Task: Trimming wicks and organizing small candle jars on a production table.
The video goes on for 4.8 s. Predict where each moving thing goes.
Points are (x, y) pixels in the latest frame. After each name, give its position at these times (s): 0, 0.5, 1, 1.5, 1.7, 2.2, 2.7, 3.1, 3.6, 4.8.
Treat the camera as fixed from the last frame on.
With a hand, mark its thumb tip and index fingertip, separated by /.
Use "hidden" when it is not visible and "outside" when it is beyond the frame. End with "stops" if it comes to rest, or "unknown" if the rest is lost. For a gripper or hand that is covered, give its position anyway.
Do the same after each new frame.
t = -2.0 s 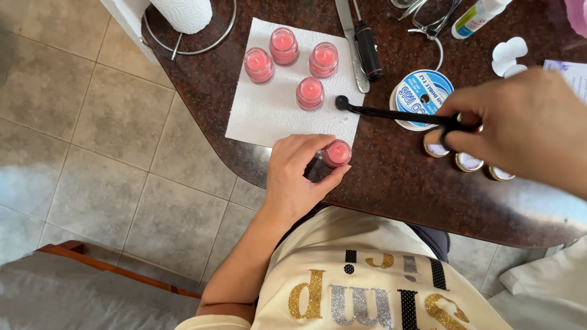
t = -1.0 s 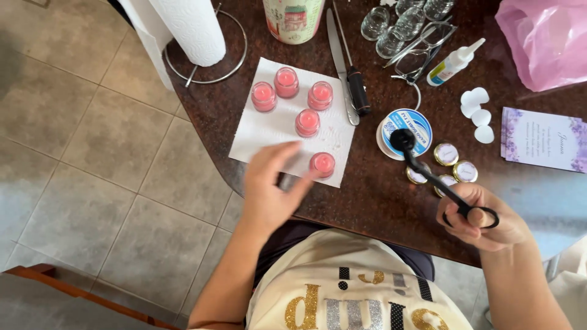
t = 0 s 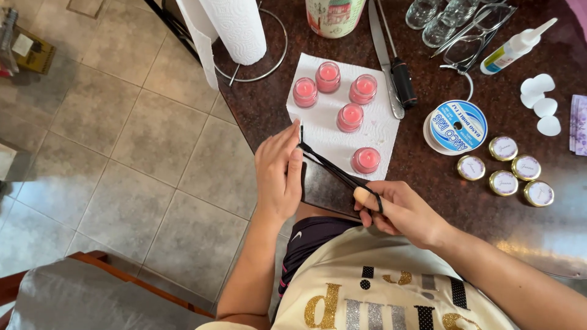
black wick trimmer: (338, 171) (403, 193) (418, 156) (416, 156) (415, 157) (413, 156) (421, 153) (460, 154) (468, 188) (460, 191)
pink candle jar: (366, 160) (366, 160) (369, 160) (371, 159) (373, 161) (380, 167) stops
pink candle jar: (305, 92) (305, 92) (305, 92) (305, 92) (305, 92) (305, 92) (303, 92) (337, 119) (375, 148) (377, 154)
left hand: (297, 150)/(299, 126) (263, 172)/(268, 128) (385, 173)/(359, 150) (379, 168)/(363, 151) (378, 168)/(365, 152) (383, 178)/(365, 145) (314, 106)/(297, 82) (345, 138)/(338, 104) (384, 153)/(383, 127) (377, 150)/(387, 134)
right hand: (358, 194)/(357, 212) (435, 241)/(426, 222) (444, 189)/(451, 178) (437, 192)/(454, 174) (441, 198)/(451, 177) (442, 194)/(444, 179) (445, 189)/(457, 179) (478, 205)/(483, 189) (513, 232)/(525, 192) (495, 226)/(522, 198)

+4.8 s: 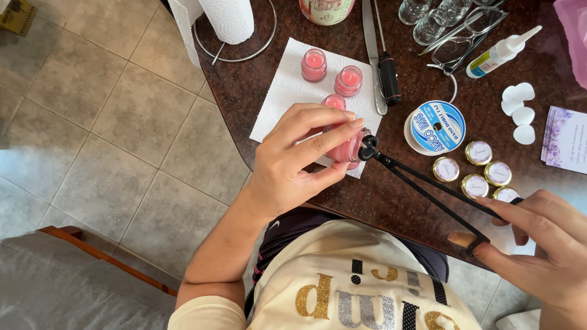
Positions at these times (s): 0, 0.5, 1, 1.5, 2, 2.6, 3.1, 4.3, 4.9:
black wick trimmer: (431, 191) (428, 187) (428, 187) (428, 185) (421, 164) (407, 167) (392, 141) (384, 137) (384, 137)
pink candle jar: (352, 165) (352, 165) (352, 165) (352, 165) (352, 165) (352, 165) (352, 165) (354, 156) (389, 185)
pink candle jar: (349, 145) (348, 144) (349, 143) (349, 144) (329, 130) (300, 127) stops
gold lid with label: (478, 153) (478, 153) (478, 153) (478, 153) (478, 153) (478, 153) (478, 153) (474, 153) (410, 188)
left hand: (350, 142)/(358, 125) (350, 140)/(357, 122) (351, 142)/(358, 123) (352, 143)/(359, 122) (341, 153)/(325, 112) (311, 138)/(300, 115) (311, 134)/(301, 108) (359, 166)/(347, 143) (390, 193)/(393, 164)
right hand: (461, 227)/(488, 201) (470, 218)/(480, 206) (468, 216)/(483, 201) (460, 213)/(477, 204) (468, 198)/(436, 208) (435, 208)/(416, 208) (403, 180)/(410, 160) (468, 163)/(481, 142) (411, 199)/(410, 172)

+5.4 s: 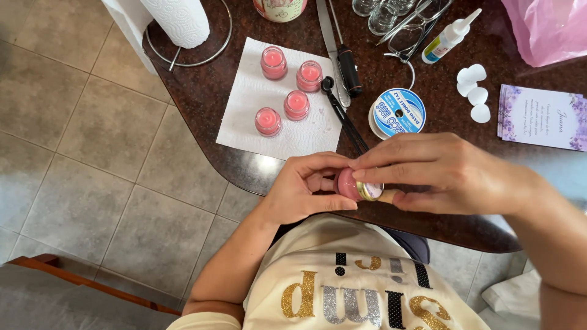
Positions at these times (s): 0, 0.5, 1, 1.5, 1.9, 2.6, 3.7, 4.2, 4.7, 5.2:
pink candle jar: (350, 184) (343, 166) (325, 157) (318, 147) stops
pink candle jar: (268, 122) (268, 122) (268, 122) (267, 123) (283, 143) (353, 193) (356, 213) (363, 209) (367, 209) (287, 126)
gold lid with label: (371, 188) (357, 164) (338, 154) (319, 144) stops
gold lid with label: (412, 154) (412, 154) (412, 154) (412, 154) (409, 153) (408, 185) (374, 226) (384, 212) (393, 217) (287, 124)
left hand: (351, 207)/(355, 167) (353, 193)/(341, 152) (337, 178)/(315, 142) (282, 139)/(257, 114) (297, 153)/(277, 126) (359, 212)/(352, 172) (348, 237)/(359, 196) (358, 233)/(361, 191) (360, 231)/(355, 183) (288, 140)/(270, 117)
right hand: (387, 201)/(361, 176) (358, 193)/(342, 146) (338, 170)/(323, 136) (400, 119)/(399, 99) (405, 170)/(418, 139) (411, 203)/(401, 165) (378, 237)/(353, 207) (377, 229)/(358, 192) (383, 229)/(364, 178) (446, 187)/(453, 152)

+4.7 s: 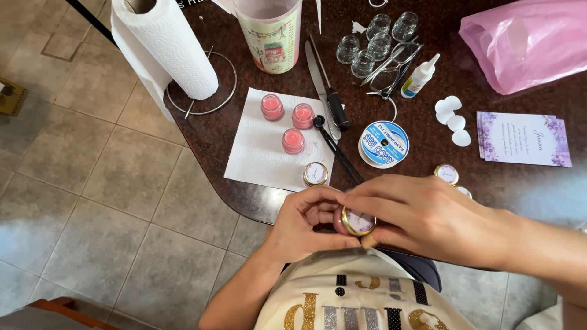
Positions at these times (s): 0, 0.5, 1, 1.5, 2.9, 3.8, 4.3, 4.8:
pink candle jar: (349, 221) (276, 163) stops
pink candle jar: (293, 141) (293, 141) (293, 141) (297, 141) (367, 193) (372, 206) stops
gold lid with label: (359, 219) (277, 160) stops
left hand: (354, 247)/(347, 204) (288, 171)/(271, 152) (304, 158)/(278, 134) (307, 150)/(296, 136) (379, 212)/(379, 169) (376, 216)/(379, 178) stops
right hand: (369, 242)/(349, 196) (438, 207)/(441, 174) (431, 212)/(425, 183) (431, 211)/(420, 180) (390, 192)/(385, 182) (401, 235)/(409, 219) (387, 242)/(388, 223) (396, 247)/(410, 218)

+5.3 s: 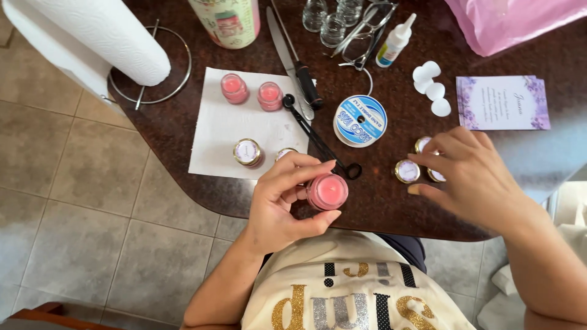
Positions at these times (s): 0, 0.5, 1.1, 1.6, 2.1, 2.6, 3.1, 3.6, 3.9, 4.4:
pink candle jar: (327, 192) (340, 191) (339, 205) (335, 194) (338, 213) (336, 219) (290, 148) (269, 140) stops
gold lid with label: (407, 171) (407, 171) (332, 223) (329, 202) (330, 227) (333, 221) (296, 148) (268, 136) stops
left hand: (338, 214)/(332, 165) (345, 218)/(338, 177) (343, 231)/(342, 187) (337, 225)/(334, 180) (325, 228)/(342, 187) (323, 220)/(346, 196) (280, 180)/(242, 124) (253, 173)/(226, 128) (189, 143)/(175, 114) (223, 121)/(212, 98)
right hand: (409, 192)/(408, 158) (409, 189)/(407, 157) (364, 227)/(329, 200) (348, 208)/(329, 178) (359, 234)/(316, 211) (362, 234)/(314, 204) (296, 165)/(286, 144) (274, 150)/(263, 123) (360, 116)/(346, 74) (431, 189)/(447, 155)

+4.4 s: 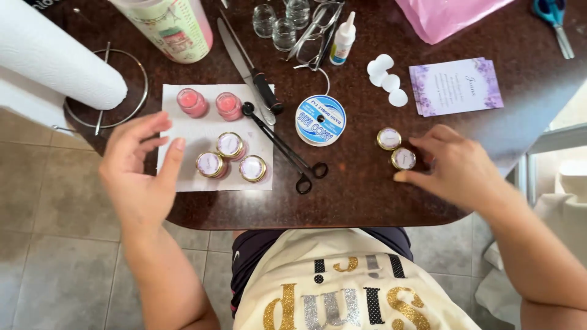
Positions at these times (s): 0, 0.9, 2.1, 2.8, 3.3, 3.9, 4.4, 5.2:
pink candle jar: (192, 103) (202, 126) (283, 186) (282, 192) (272, 165) (294, 185) (221, 157) hidden
gold lid with label: (404, 159) (366, 156) (232, 213) (243, 213) (243, 160) (255, 208) (209, 157) hidden
left hand: (175, 137)/(159, 115) (220, 139)/(197, 110) (288, 217)/(286, 169) (277, 215)/(282, 181) (258, 190)/(285, 153) (291, 207)/(291, 177) (242, 177)/(224, 139) (235, 127)/(214, 95)
right hand: (400, 178)/(412, 142) (382, 173)/(361, 124) (294, 211)/(243, 205) (300, 214)/(256, 192) (320, 186)/(262, 62) (273, 210)/(248, 172) (296, 196)/(291, 110) (383, 150)/(395, 125)

